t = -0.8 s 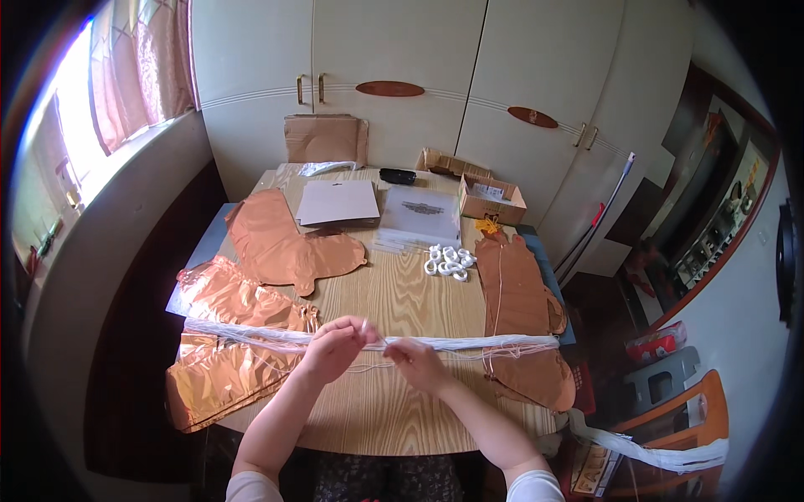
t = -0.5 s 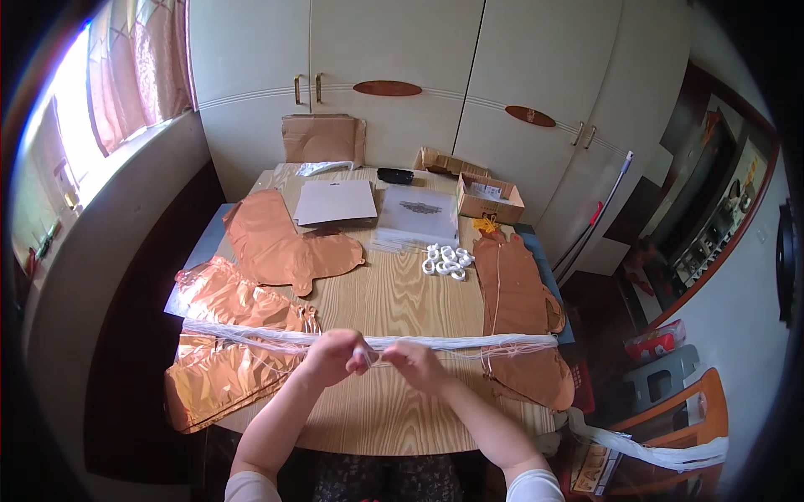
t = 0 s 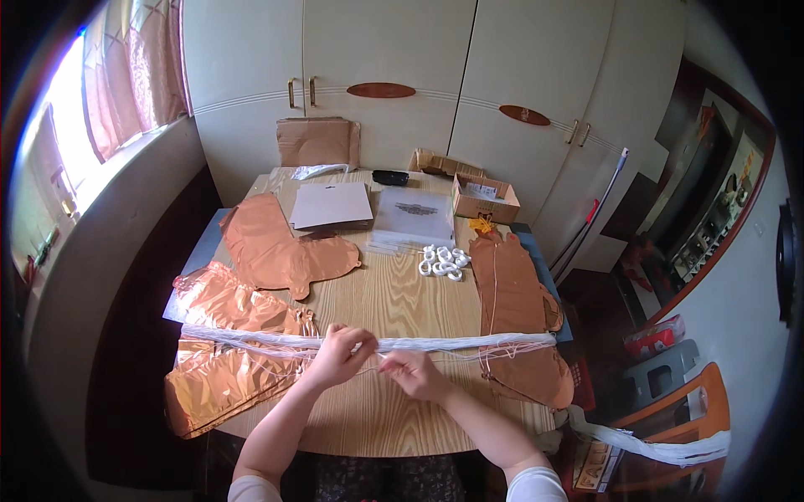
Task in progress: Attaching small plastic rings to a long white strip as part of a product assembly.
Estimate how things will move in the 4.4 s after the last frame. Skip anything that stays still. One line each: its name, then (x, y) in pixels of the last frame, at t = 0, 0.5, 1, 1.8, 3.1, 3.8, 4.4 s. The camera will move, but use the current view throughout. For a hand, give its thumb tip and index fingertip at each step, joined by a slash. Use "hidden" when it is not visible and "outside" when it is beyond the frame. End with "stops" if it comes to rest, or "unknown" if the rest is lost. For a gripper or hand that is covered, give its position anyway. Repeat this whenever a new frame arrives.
small white ribbon coil: (372, 349) (371, 336) (378, 355) (387, 340) (388, 353) (382, 359) (388, 346)
left hand: (372, 343)/(372, 344) (361, 329)/(374, 337) (371, 351)/(376, 355) (381, 352)/(387, 343) (386, 369)/(392, 350) (384, 365)/(376, 342) (383, 350)/(381, 345)
right hand: (383, 366)/(382, 366) (383, 360)/(381, 362) (389, 356)/(386, 361) (393, 349)/(393, 347) (383, 360)/(389, 345) (389, 357)/(391, 354) (388, 347)/(395, 337)

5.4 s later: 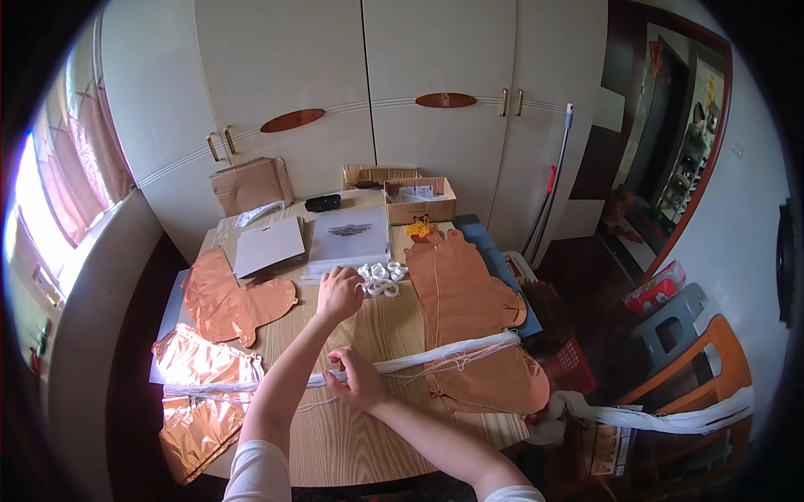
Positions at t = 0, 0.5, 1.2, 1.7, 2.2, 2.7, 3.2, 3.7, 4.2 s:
thin white ribbon strand: hidden hidden (329, 399) (317, 403) (317, 392) (318, 376) (293, 314) (299, 339) (296, 343)
left hand: (360, 289)/(361, 281) (364, 289)/(362, 269) (336, 317)/(333, 297) (306, 400)/(308, 394) (314, 400)/(311, 396) (308, 383)/(306, 380) (297, 328)/(297, 314) (293, 338)/(294, 334) (311, 360)/(304, 360)
right hand: (328, 372)/(333, 355) (329, 371)/(333, 354) (338, 366)/(341, 353) (332, 402)/(333, 397) (329, 394)/(329, 388) (336, 364)/(336, 369) (301, 317)/(292, 304) (302, 331)/(302, 341) (310, 327)/(311, 336)

